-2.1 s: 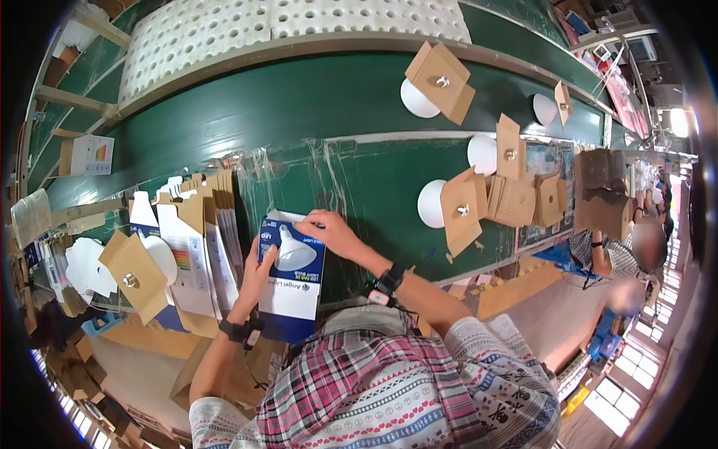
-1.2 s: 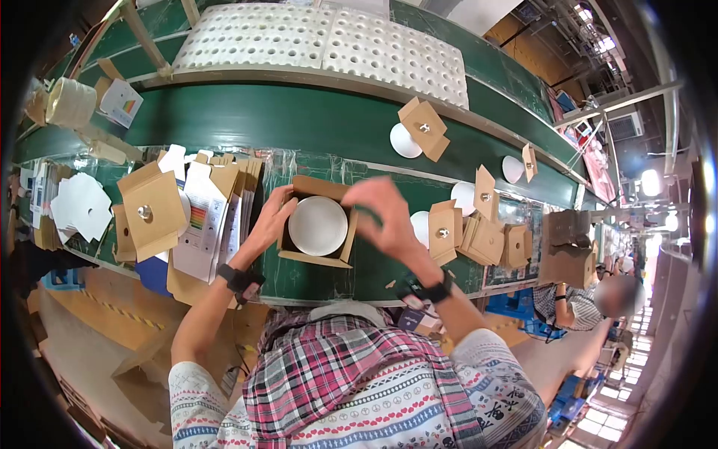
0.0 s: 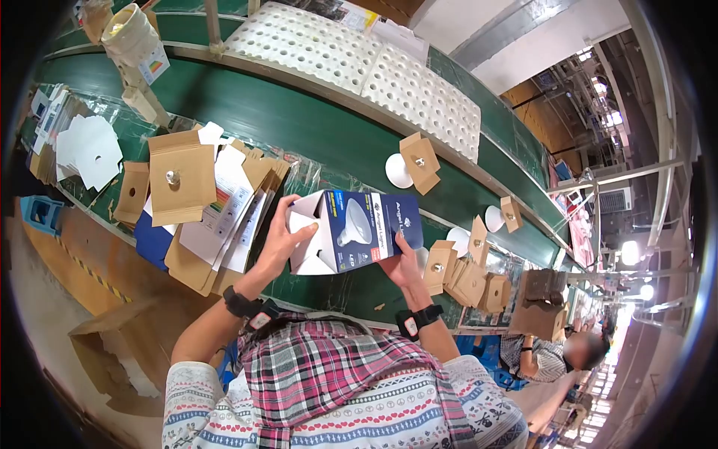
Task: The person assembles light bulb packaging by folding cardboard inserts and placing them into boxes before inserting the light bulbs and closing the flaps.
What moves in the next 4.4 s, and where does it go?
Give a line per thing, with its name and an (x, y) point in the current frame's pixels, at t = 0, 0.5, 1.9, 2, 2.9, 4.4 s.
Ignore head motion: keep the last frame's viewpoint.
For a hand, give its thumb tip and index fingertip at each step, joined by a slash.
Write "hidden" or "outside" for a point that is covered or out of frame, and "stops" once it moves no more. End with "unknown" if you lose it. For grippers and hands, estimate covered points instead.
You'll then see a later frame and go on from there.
blue and white bulb box: (355, 232) (379, 203) (300, 97) (299, 94) (227, 63) (227, 63)
blue and white bulb box: (211, 216) (211, 216) (211, 216) (211, 216) (211, 216) (196, 204)
light bulb with cardboard insert: (181, 177) (181, 177) (182, 177) (183, 179) (258, 13) (257, 32)
light bulb with cardboard insert: (413, 164) (413, 164) (413, 164) (413, 164) (364, 116) (391, 208)
left hand: (317, 226)/(302, 198) (286, 235)/(272, 206) (178, 186)/(175, 167) (179, 191)/(176, 175) (256, 7)/(258, 0) (179, 195)/(157, 172)
right hand: (397, 233)/(383, 224) (383, 231)/(391, 213) (306, 120)/(306, 105) (306, 121)/(305, 98) (381, 133)/(377, 128) (287, 229)/(291, 226)

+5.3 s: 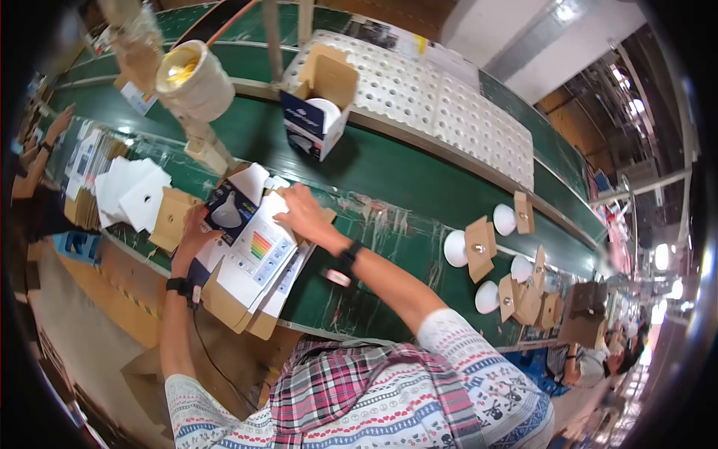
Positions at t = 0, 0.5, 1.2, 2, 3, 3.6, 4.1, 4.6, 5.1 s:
blue and white bulb box: (242, 239) (308, 290) (350, 305) (341, 304) (347, 301) (349, 304) (346, 303) (339, 296) (348, 291)
light bulb with cardboard insert: (471, 248) (471, 248) (471, 248) (420, 233) (382, 251) hidden hidden hidden hidden
left hand: (218, 235)/(204, 206) (301, 305)/(299, 270) (361, 296)/(343, 256) (353, 284)/(341, 261) (353, 276)/(343, 264) (353, 276)/(346, 264) (352, 272)/(347, 265) (337, 256)/(330, 252) (370, 244)/(368, 239)
right hand: (277, 216)/(285, 197) (365, 263)/(356, 261) (405, 291)/(392, 288) (436, 234)/(432, 228) (396, 247)/(387, 246) (364, 281)/(357, 278) (380, 263)/(374, 258) (391, 261)/(381, 260) (389, 253)/(383, 257)

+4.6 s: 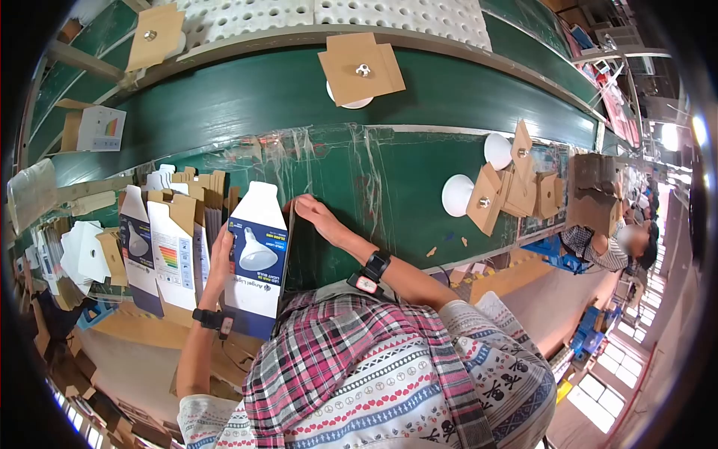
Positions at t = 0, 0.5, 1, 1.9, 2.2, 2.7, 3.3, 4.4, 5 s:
blue and white bulb box: (256, 267) (262, 255) (265, 256) (261, 262) (261, 263) (261, 263) (286, 222) (348, 62) (326, 57)
blue and white bulb box: (158, 253) (158, 253) (158, 253) (158, 253) (158, 253) (158, 253) (158, 253) (157, 254) (143, 271)
light bulb with cardboard insert: hidden hidden hidden hidden hidden hidden (285, 209) (368, 51) (321, 51)
left hand: (226, 231)/(231, 221) (253, 202)/(256, 192) (256, 205)/(252, 220) (258, 206)/(270, 207) (265, 203)/(263, 217) (249, 220)/(249, 208) (267, 163)/(264, 160) (151, 233)/(119, 225) (118, 254)/(105, 241)
right hand: (295, 206)/(287, 207) (294, 194)/(291, 200) (295, 208)/(287, 213) (282, 239)/(284, 215) (282, 242)/(283, 232) (284, 235)/(284, 230) (310, 157)/(312, 169) (394, 86)/(386, 73) (274, 208)/(259, 186)

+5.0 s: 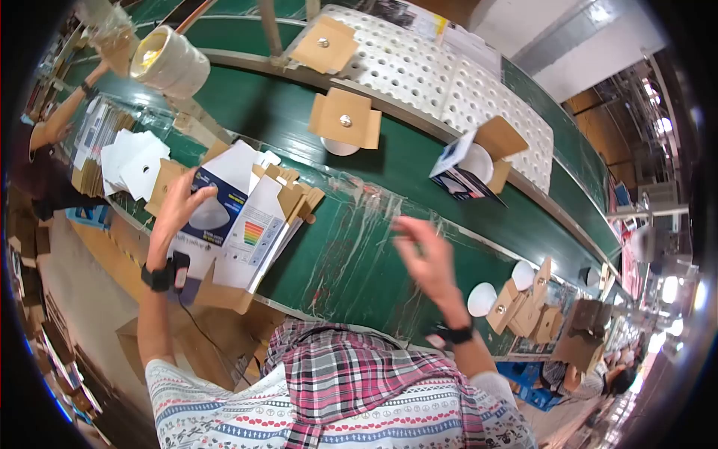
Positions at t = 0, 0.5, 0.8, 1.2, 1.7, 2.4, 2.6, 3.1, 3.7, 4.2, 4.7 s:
blue and white bulb box: (224, 222) (329, 271) (335, 287) (337, 298) (339, 298) (337, 297) (334, 295) (332, 291) (338, 290) (339, 293) (328, 283)
light bulb with cardboard insert: (344, 122) (344, 122) (344, 122) (344, 122) (306, 112) (409, 237) (378, 238) (365, 249) hidden hidden hidden
left hand: (211, 191)/(203, 172) (335, 253)/(328, 244) (353, 278)/(337, 240) (354, 290)/(336, 254) (355, 292)/(334, 255) (354, 276)/(346, 256) (347, 275)/(338, 255) (342, 274)/(331, 250) (343, 273)/(332, 249) (346, 272)/(336, 251) (332, 246)/(324, 237)
right hand: (401, 242)/(401, 222) (367, 245)/(370, 230) (378, 278)/(373, 262) (415, 253)/(402, 253) (303, 114)/(302, 112) (453, 249)/(452, 241) (422, 241)/(418, 236) (395, 244)/(388, 241) (364, 274)/(358, 264) (353, 283)/(348, 273) (398, 267)/(378, 262)

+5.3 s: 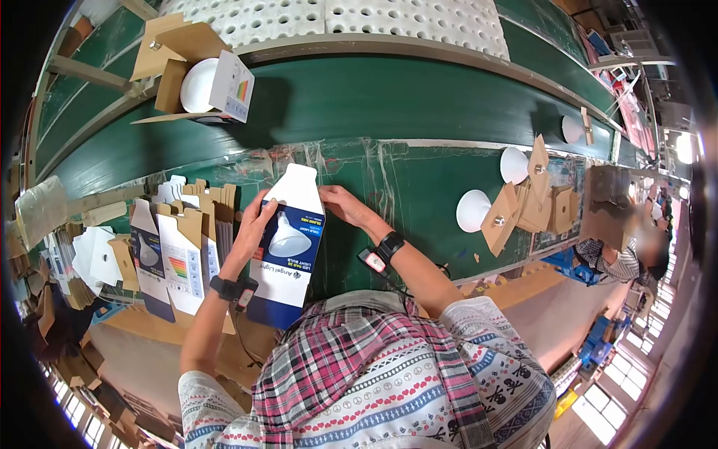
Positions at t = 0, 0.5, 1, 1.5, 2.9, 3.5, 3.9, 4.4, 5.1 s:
blue and white bulb box: (284, 250) (286, 249) (285, 245) (282, 252) (300, 259) (290, 138) (301, 69) (303, 88) (303, 88)
blue and white bulb box: (166, 260) (166, 260) (166, 260) (166, 260) (166, 260) (175, 257) (167, 257) (240, 305) (300, 268)
light bulb with cardboard insert: hidden hidden hidden hidden (303, 257) (285, 130) (298, 66) (309, 80) (309, 80)
left hand: (273, 201)/(277, 192) (272, 202)/(276, 212) (277, 195)/(291, 184) (284, 196)/(283, 209) (212, 177)/(261, 200) (158, 244)/(129, 239) (144, 248)/(123, 247) (202, 307)/(190, 295) (302, 262)/(280, 221)
right hand: (317, 193)/(307, 195) (316, 194)/(312, 195) (313, 213)/(316, 193) (298, 233)/(303, 220) (354, 291)/(344, 250) (344, 153)/(315, 145) (373, 92)/(338, 62) (297, 253)/(293, 233) (419, 255)/(407, 243)

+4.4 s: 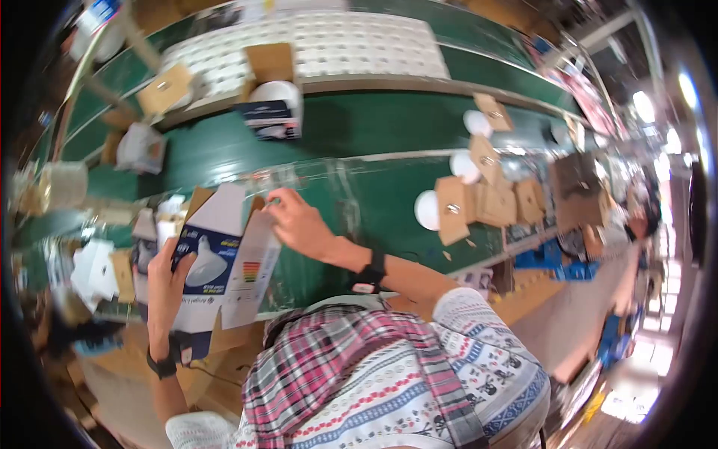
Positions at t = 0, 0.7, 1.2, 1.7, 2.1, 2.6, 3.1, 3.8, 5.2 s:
blue and white bulb box: (222, 267) (282, 273) (276, 268) (274, 265) (269, 261) (272, 261) (269, 261) (255, 255) (256, 258)
light bulb with cardboard insert: (443, 210) (443, 210) (405, 196) (310, 207) (293, 217) hidden hidden hidden hidden
left hand: (190, 256)/(183, 246) (281, 265)/(263, 231) (276, 256)/(261, 231) (272, 251)/(260, 229) (265, 241)/(260, 228) (267, 237)/(262, 228) (256, 234)/(257, 232) (230, 231)/(236, 228) (244, 191)/(247, 189)
right hand: (271, 229)/(267, 211) (380, 240)/(367, 229) (415, 197)/(416, 188) (313, 202)/(307, 201) (306, 222)/(298, 220) (293, 243)/(289, 235) (327, 210)/(323, 212) (289, 208)/(281, 213) (295, 224)/(287, 226)

